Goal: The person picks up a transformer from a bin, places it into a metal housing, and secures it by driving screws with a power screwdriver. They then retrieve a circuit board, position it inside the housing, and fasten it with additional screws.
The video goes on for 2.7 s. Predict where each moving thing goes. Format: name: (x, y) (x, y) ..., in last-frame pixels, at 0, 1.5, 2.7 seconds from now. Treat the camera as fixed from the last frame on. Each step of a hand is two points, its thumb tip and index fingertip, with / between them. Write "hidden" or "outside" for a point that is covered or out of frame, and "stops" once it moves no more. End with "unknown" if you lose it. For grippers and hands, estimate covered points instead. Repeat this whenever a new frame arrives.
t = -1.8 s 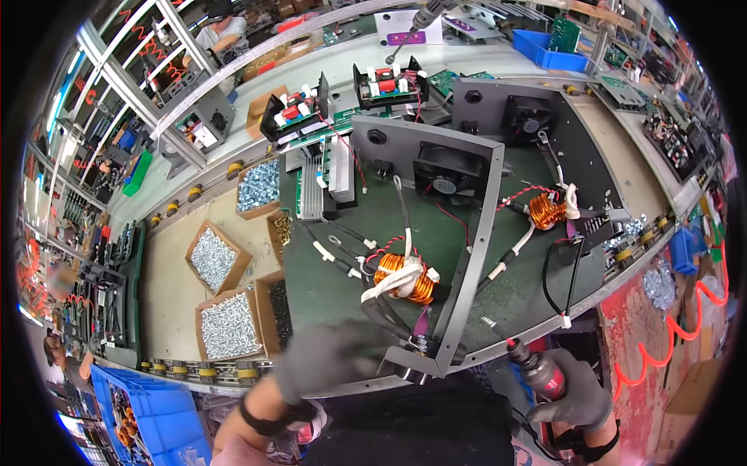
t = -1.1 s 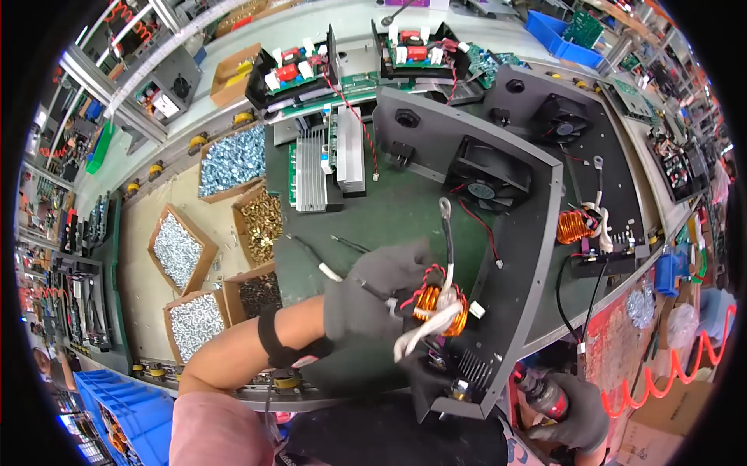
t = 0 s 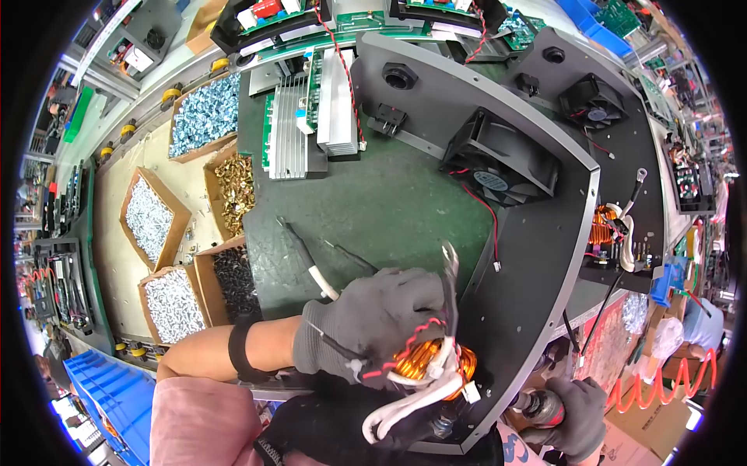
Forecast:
gray metal housing with fan: (523, 227) (556, 250) (441, 246)
copper coil transformer with leads: (434, 367) (454, 395) (405, 354)
red and black power screwdriver: (540, 408) (570, 349) (522, 386)
left hand: (431, 345)/(428, 318) (543, 266)/(538, 249) (389, 338)/(395, 310)
right hand: (516, 441)/(551, 389) (549, 394)/(578, 342) (523, 421)/(526, 370)

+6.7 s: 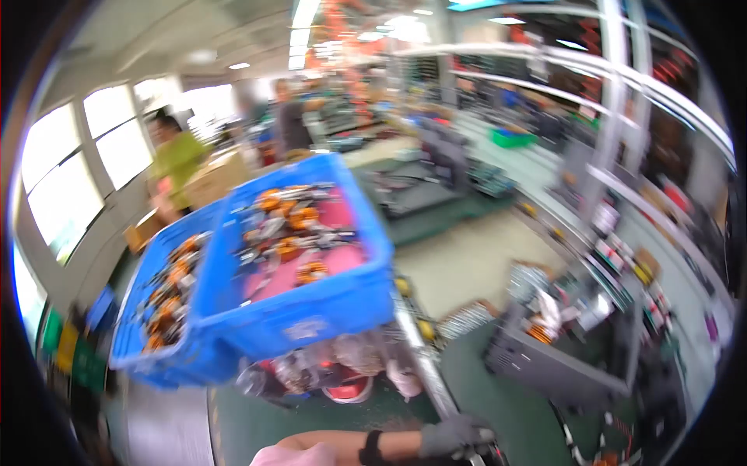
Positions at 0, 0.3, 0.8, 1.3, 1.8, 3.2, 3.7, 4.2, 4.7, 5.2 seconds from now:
gray metal housing with fan: (654, 408) (654, 408) (654, 408) (635, 447) (653, 455) stops
green work pallet: hidden (587, 408) (609, 413) stops

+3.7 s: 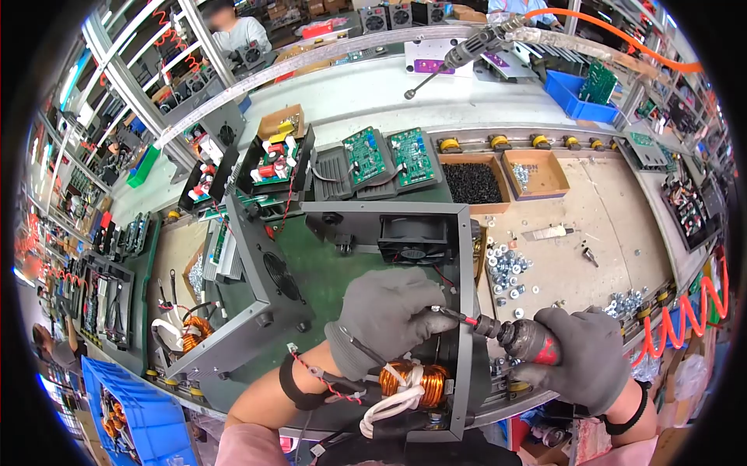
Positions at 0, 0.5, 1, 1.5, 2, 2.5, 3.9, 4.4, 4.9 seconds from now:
gray metal housing with fan: (444, 280) (444, 280) (444, 280) (444, 280) (444, 280) (444, 280) (424, 314) (421, 313) (424, 301)
copper coil transformer with leads: (413, 384) (413, 384) (413, 384) (413, 384) (413, 384) (413, 384) (394, 387) (394, 388) (395, 380)
red and black power screwdriver: (525, 339) (527, 337) (544, 335) (547, 333) (548, 333) (568, 341) (530, 388) stops
left hand: (455, 330)/(438, 307) (447, 322)/(438, 304) (463, 324)/(451, 292) (465, 312)/(447, 293) (465, 311)/(457, 298) (408, 315)/(419, 289) (407, 388)/(415, 361) (410, 388)/(416, 360) (399, 379)/(409, 353)
right hand: (515, 378)/(547, 332) (522, 374)/(555, 332) (529, 373)/(562, 328) (532, 367)/(564, 328) (531, 367)/(562, 321) (551, 381)/(568, 335) (539, 413)/(532, 371) (535, 397)/(532, 371) (530, 406)/(539, 370)

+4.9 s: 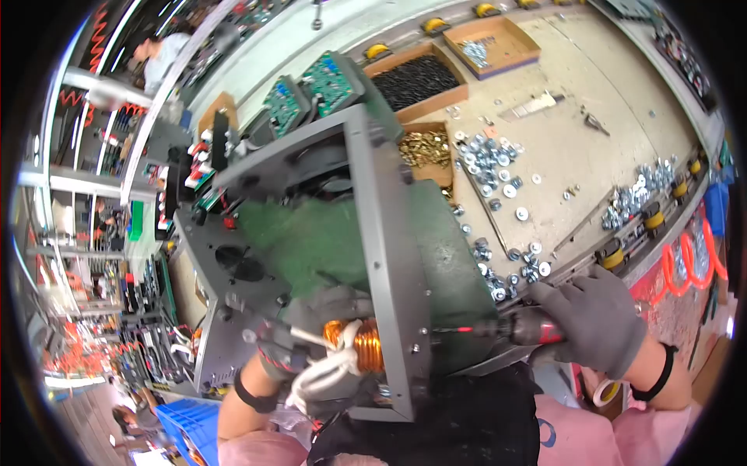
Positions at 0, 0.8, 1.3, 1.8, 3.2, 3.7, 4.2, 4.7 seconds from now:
gray metal housing with fan: (373, 239) (350, 204) (357, 180) (357, 180) (372, 228) (355, 226) (321, 255) (317, 260)
copper coil transformer with leads: (353, 346) (281, 336) (292, 324) (302, 313) (316, 320) (312, 320) (296, 327) (296, 329)
red and black power screwdriver: (528, 326) (681, 288) (681, 288) hidden hidden hidden hidden hidden
pneumatic wrench with long socket shaft: outside outside outside hidden (456, 95) (506, 110) (558, 134) (558, 169)
left hand: (362, 342)/(369, 307) (246, 388)/(304, 351) unknown
right hand: (547, 348)/(548, 299) (645, 90)/(649, 34) unknown

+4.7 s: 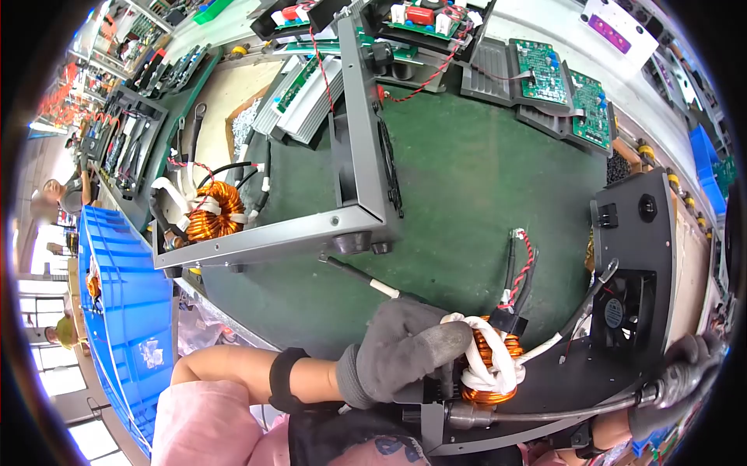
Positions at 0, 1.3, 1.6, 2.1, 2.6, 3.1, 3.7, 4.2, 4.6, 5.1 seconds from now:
gray metal housing with fan: (356, 192) (308, 313) (193, 320) (230, 309) (288, 299) (307, 284) (369, 303) (385, 229) (366, 229) (366, 229)
gray metal housing with fan: (613, 344) (447, 242) (447, 242) (447, 242) (447, 242) (447, 242) (447, 242) (447, 242) (447, 242) (671, 378)
copper coil transformer with leads: (216, 212) (227, 294) (181, 325) (205, 309) (237, 304) (254, 307) (267, 309) (221, 251) stops
copper coil transformer with leads: (490, 365) (498, 394) (498, 394) (498, 394) (498, 394) (498, 394) (498, 394) (498, 394) (498, 394) (512, 391)
pneumatic wrench with long socket shaft: (677, 382) hidden hidden outside (202, 421) (468, 326) (435, 343) hidden hidden hidden
left hand: (462, 329)/(461, 353) (251, 376)/(237, 347) (148, 328)/(169, 307) (178, 323)/(207, 329) (201, 283)/(225, 325) (215, 289)/(225, 316) (225, 302)/(222, 315) (160, 239)/(180, 235) (435, 435)/(432, 386) (471, 422)/(489, 388)

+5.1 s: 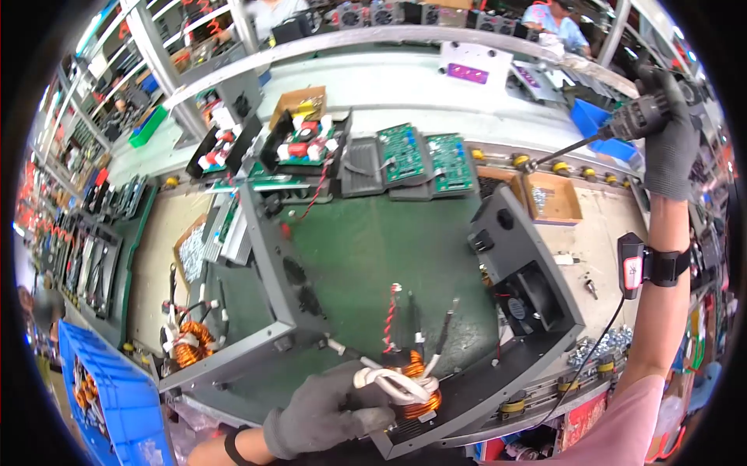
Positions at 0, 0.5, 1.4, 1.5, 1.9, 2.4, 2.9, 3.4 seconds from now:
gray metal housing with fan: (525, 326) (496, 336) (485, 337) (484, 337) (483, 337) (478, 341) (488, 343) (494, 347)
copper coil transformer with leads: (413, 388) (413, 387) (410, 382) stops
pneumatic wrench with long socket shaft: (640, 116) (665, 309) (602, 315) (604, 317) (606, 323) (616, 332) (602, 326) (605, 326)
left hand: (385, 415)/(392, 390) (363, 397)/(379, 415) (366, 354)/(374, 396) (371, 358)/(374, 397) (372, 363)/(378, 395) (371, 351)/(382, 389) (371, 345)/(381, 382) (380, 384)/(384, 380)

